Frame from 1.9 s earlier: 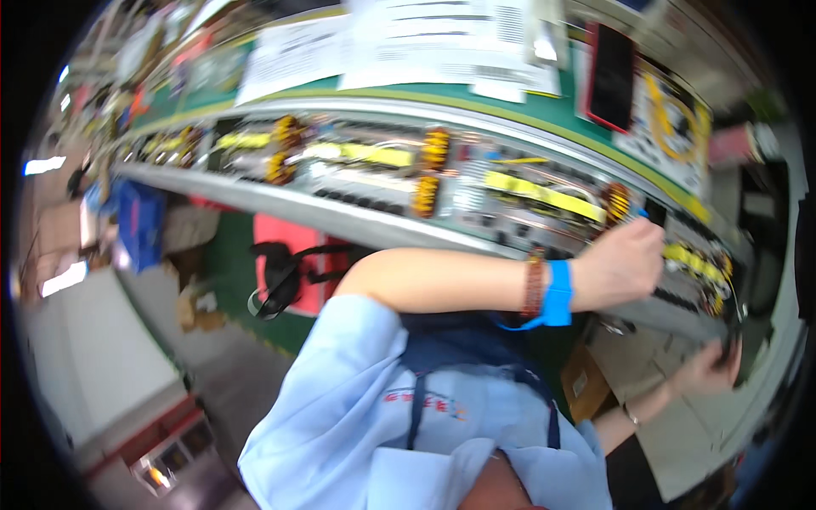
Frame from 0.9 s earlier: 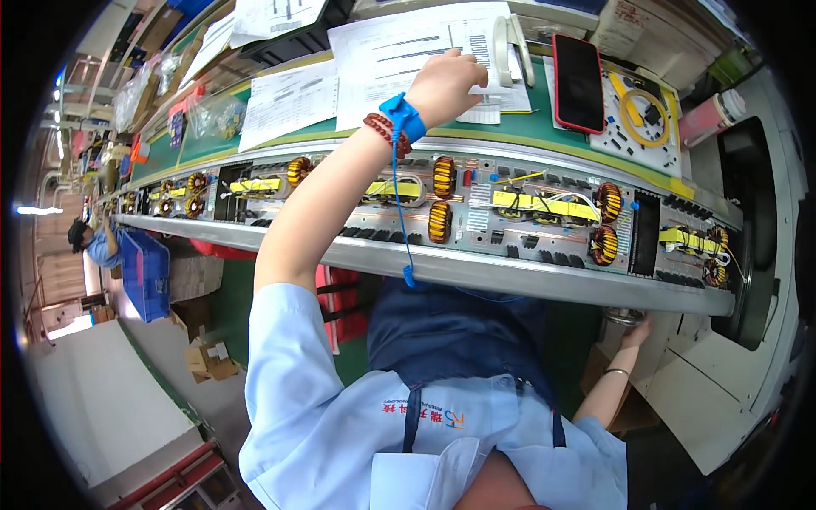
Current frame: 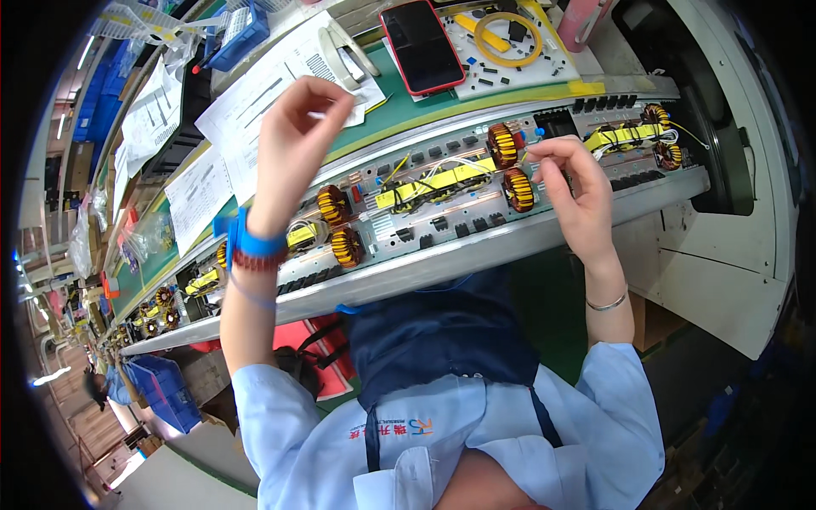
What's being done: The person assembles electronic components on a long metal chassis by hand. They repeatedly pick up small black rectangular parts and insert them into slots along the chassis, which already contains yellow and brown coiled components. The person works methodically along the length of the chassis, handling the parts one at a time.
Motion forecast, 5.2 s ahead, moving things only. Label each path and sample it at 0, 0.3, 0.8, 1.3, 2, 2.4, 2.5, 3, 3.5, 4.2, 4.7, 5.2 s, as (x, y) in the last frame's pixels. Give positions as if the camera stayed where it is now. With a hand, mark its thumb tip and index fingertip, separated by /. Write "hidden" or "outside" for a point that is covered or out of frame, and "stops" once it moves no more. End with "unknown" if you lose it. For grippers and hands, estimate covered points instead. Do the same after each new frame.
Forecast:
left hand: (353, 107)/(349, 104) (481, 199)/(479, 194) (492, 249)/(494, 236) (471, 273)/(477, 264) (446, 258)/(448, 223) (424, 292)/(421, 260) (425, 292)/(423, 262) (444, 291)/(448, 264) (406, 252)/(401, 221) (424, 239)/(414, 227) (438, 225)/(435, 197) (443, 216)/(446, 189)
right hand: (543, 165)/(533, 154) (510, 207)/(510, 181) (563, 176)/(567, 175) (542, 154)/(550, 154) (555, 201)/(557, 195) (531, 254)/(522, 243) (533, 256)/(524, 245) (513, 271)/(504, 261) (474, 243)/(462, 235) (452, 226)/(444, 222) (483, 174)/(467, 160) (481, 190)/(469, 179)

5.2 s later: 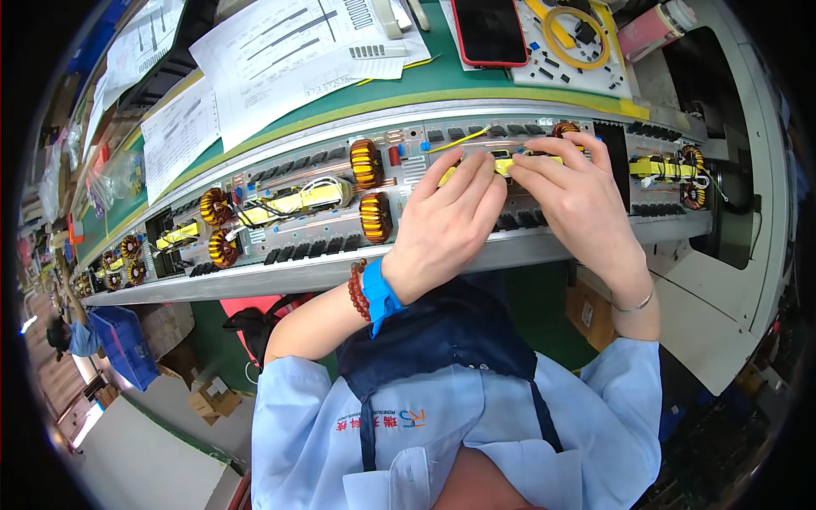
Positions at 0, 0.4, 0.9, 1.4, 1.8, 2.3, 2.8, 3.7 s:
left hand: (485, 204)/(500, 177) (492, 209)/(504, 192) (497, 203)/(507, 186) (524, 209)/(538, 180) (517, 192)/(527, 146) (523, 215)/(531, 203) (522, 218)/(534, 198) (427, 232)/(435, 204)
right hand: (537, 188)/(526, 173) (537, 195)/(519, 175) (565, 168)/(560, 157) (566, 187)/(562, 177) (567, 189)/(561, 176) (565, 194)/(561, 173) (582, 185)/(578, 168) (635, 182)/(640, 166)

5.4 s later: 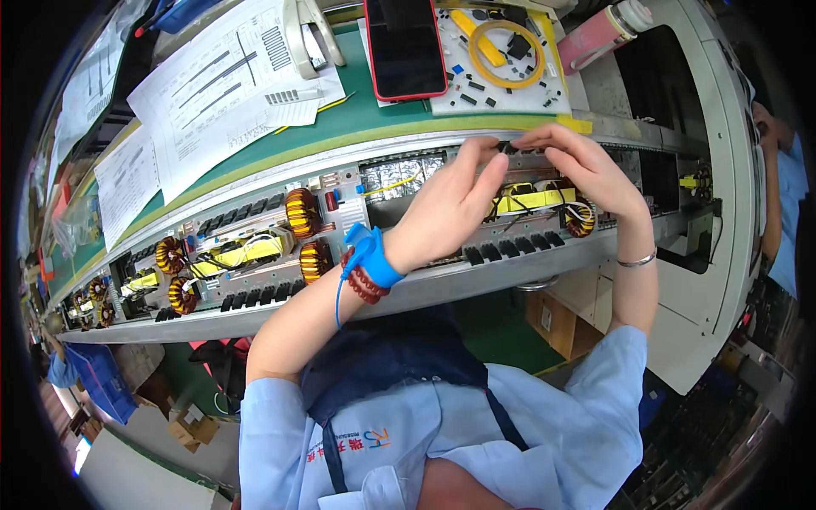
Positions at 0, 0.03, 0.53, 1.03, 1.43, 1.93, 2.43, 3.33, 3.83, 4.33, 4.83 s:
circuit board with yellow transformers and coils: (529, 200) (530, 201) (518, 203) (524, 203) (524, 202) (515, 202) (525, 204) (597, 192) stops
circuit board with yellow transformers and coils: (241, 254) (241, 254) (241, 254) (241, 254) (241, 254) (241, 254) (241, 254) (246, 256) (271, 248) (327, 237) (327, 239)
left hand: (495, 166)/(493, 155) (497, 163)/(492, 148) (449, 202)/(465, 157) (470, 193)/(486, 149) (493, 176)/(502, 143) (453, 237)/(485, 185) (338, 329)/(354, 317) (212, 294)/(197, 267) (242, 277)/(220, 250) (296, 272)/(271, 239) (260, 294)/(252, 273)
right hand: (549, 154)/(528, 150) (555, 152)/(534, 146) (584, 163)/(568, 148) (585, 164)/(568, 146) (580, 164)/(560, 147) (557, 160)/(540, 145) (408, 278)/(415, 230) (529, 202)/(547, 179) (438, 115)/(433, 95) (319, 86)/(320, 73) (465, 184)/(475, 182)

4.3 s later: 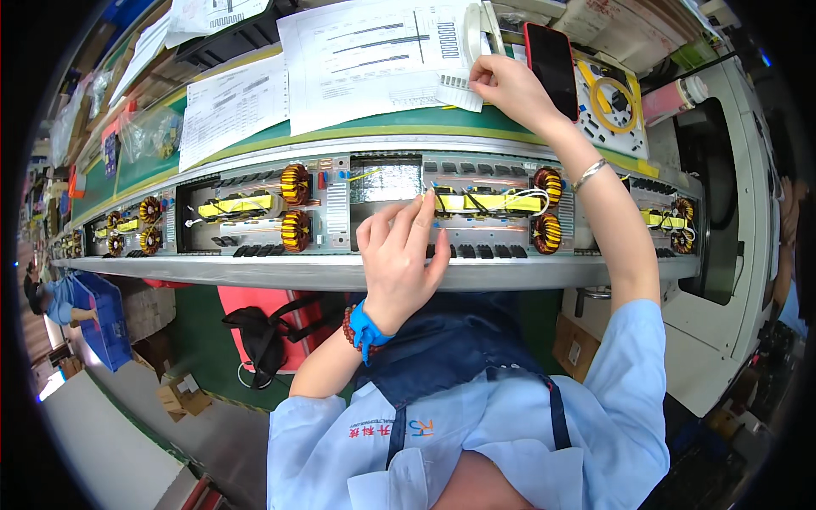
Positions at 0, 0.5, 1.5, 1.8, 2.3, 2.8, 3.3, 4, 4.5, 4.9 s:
left hand: (435, 233)/(432, 193) (399, 242)/(413, 215) (404, 274)/(422, 258) (413, 284)/(428, 270) (413, 254)/(438, 224) (412, 249)/(430, 227) (401, 241)/(409, 232) (421, 274)/(426, 241) (395, 259)/(391, 243) (386, 309)/(389, 296)
right hand: (473, 86)/(475, 76) (585, 191)/(589, 191) (598, 210)/(605, 185) (541, 293)/(533, 274) (504, 272)/(495, 258) (511, 266)/(502, 250) (516, 269)/(507, 254) (517, 284)/(504, 269) (518, 283)/(505, 267) (532, 293)/(521, 277)

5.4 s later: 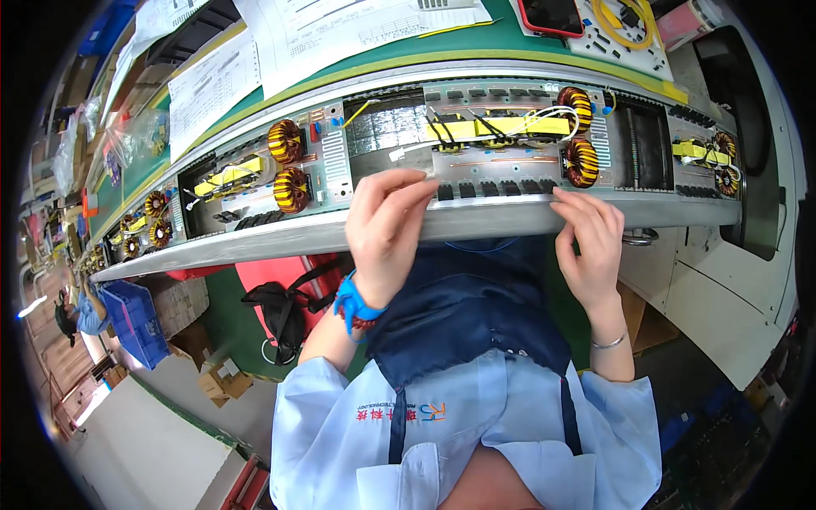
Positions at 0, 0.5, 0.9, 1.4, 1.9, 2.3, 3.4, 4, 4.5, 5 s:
left hand: (424, 196)/(427, 180) (434, 171)/(435, 168) (435, 173)/(437, 165) (434, 170)/(434, 164) (436, 170)/(435, 163) (421, 191)/(424, 173) (497, 186)/(490, 180) (498, 181)/(494, 171) (497, 177)/(496, 158) (511, 153)/(515, 137)
right hand: (569, 226)/(559, 204) (567, 233)/(559, 216) (567, 230)/(561, 213) (566, 230)/(559, 213) (567, 227)/(560, 208) (517, 213)/(504, 187) (517, 157)/(511, 122) (511, 152)/(510, 124) (514, 148)/(510, 116) (568, 146)/(562, 131)

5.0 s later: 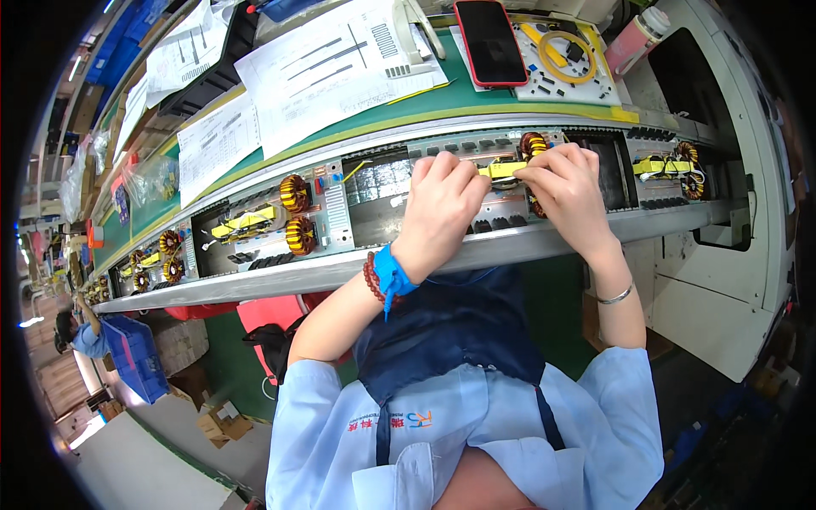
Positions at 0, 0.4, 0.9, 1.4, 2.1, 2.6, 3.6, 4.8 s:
circuit board with yellow transformers and coils: (663, 166) (663, 166) (663, 166) (663, 166) (665, 170) (677, 170) (720, 170) (674, 109)
left hand: (482, 196)/(483, 182) (506, 155)/(502, 150) (497, 218)/(495, 206) (499, 218)/(499, 208) (429, 187)/(433, 170) (411, 180)/(415, 164) (447, 155)/(454, 161) (414, 171)/(420, 140)
right hand: (531, 184)/(523, 172) (526, 186)/(520, 172) (527, 194)/(522, 175) (528, 199)/(523, 180) (605, 176)/(620, 168) (631, 175)/(641, 167) (684, 142)/(684, 137) (534, 143)/(523, 127)

